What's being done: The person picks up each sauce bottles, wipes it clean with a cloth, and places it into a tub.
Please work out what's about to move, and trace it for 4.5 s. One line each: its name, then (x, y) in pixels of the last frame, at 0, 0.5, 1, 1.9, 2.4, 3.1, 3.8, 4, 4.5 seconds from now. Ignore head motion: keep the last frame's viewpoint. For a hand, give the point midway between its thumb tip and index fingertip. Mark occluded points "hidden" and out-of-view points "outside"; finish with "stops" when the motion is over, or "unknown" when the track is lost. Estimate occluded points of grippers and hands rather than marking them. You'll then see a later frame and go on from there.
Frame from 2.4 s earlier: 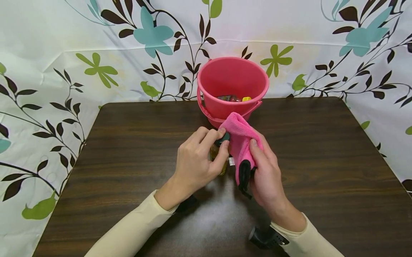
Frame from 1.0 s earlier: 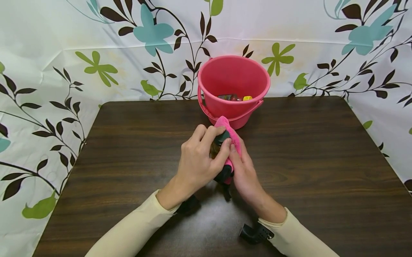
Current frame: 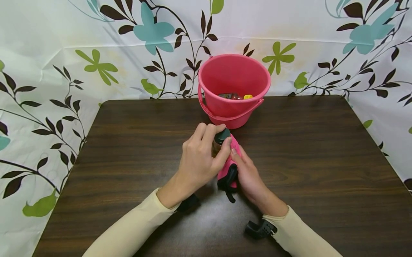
pink cloth with black trim: (229, 164) (228, 166) (229, 165) (243, 139) (244, 139) (244, 140) (237, 146) (232, 145) (234, 143)
right hand: (223, 145) (221, 147) (219, 145) (239, 129) (242, 129) (242, 129) (233, 134) (226, 134) (221, 138)

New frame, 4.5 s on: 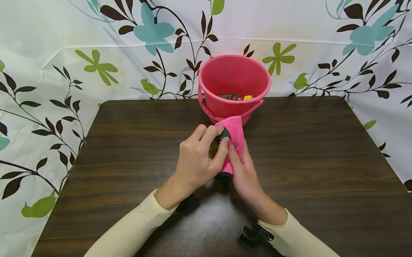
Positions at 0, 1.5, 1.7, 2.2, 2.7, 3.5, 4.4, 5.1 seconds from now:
pink cloth with black trim: (234, 143) (230, 161) (229, 161) (230, 160) (235, 149) (247, 146) (236, 149) (235, 147)
right hand: (221, 138) (222, 152) (222, 151) (222, 146) (230, 139) (246, 139) (228, 138) (222, 138)

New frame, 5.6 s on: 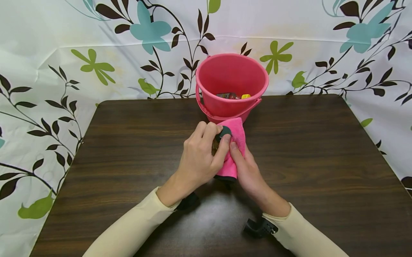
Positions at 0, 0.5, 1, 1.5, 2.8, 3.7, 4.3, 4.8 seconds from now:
pink cloth with black trim: (232, 148) (231, 159) (230, 161) (230, 158) (247, 142) (246, 142) (244, 143) (233, 148)
right hand: (221, 140) (221, 149) (221, 148) (223, 140) (244, 130) (243, 131) (238, 131) (224, 132)

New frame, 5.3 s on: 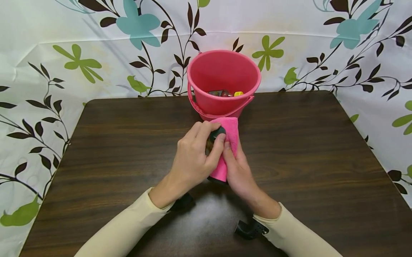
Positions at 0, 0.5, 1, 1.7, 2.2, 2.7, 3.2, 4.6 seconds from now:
pink cloth with black trim: (228, 146) (227, 152) (227, 159) (226, 158) (232, 142) (238, 140) (239, 141) (224, 151)
right hand: (214, 136) (217, 143) (216, 147) (217, 140) (224, 132) (235, 128) (236, 130) (217, 130)

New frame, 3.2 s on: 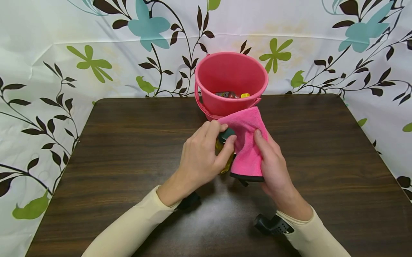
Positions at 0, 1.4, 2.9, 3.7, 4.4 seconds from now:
pink cloth with black trim: (247, 143) (231, 152) (230, 164) (233, 156) (243, 137)
right hand: (243, 131) (224, 131) (223, 149) (226, 134) (239, 118)

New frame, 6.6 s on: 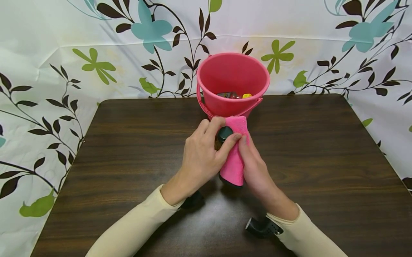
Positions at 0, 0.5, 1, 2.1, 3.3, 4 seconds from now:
pink cloth with black trim: (236, 153) (233, 156) (234, 157) (234, 165) (250, 147) (258, 151)
right hand: (229, 130) (224, 134) (226, 139) (227, 141) (243, 130) (252, 133)

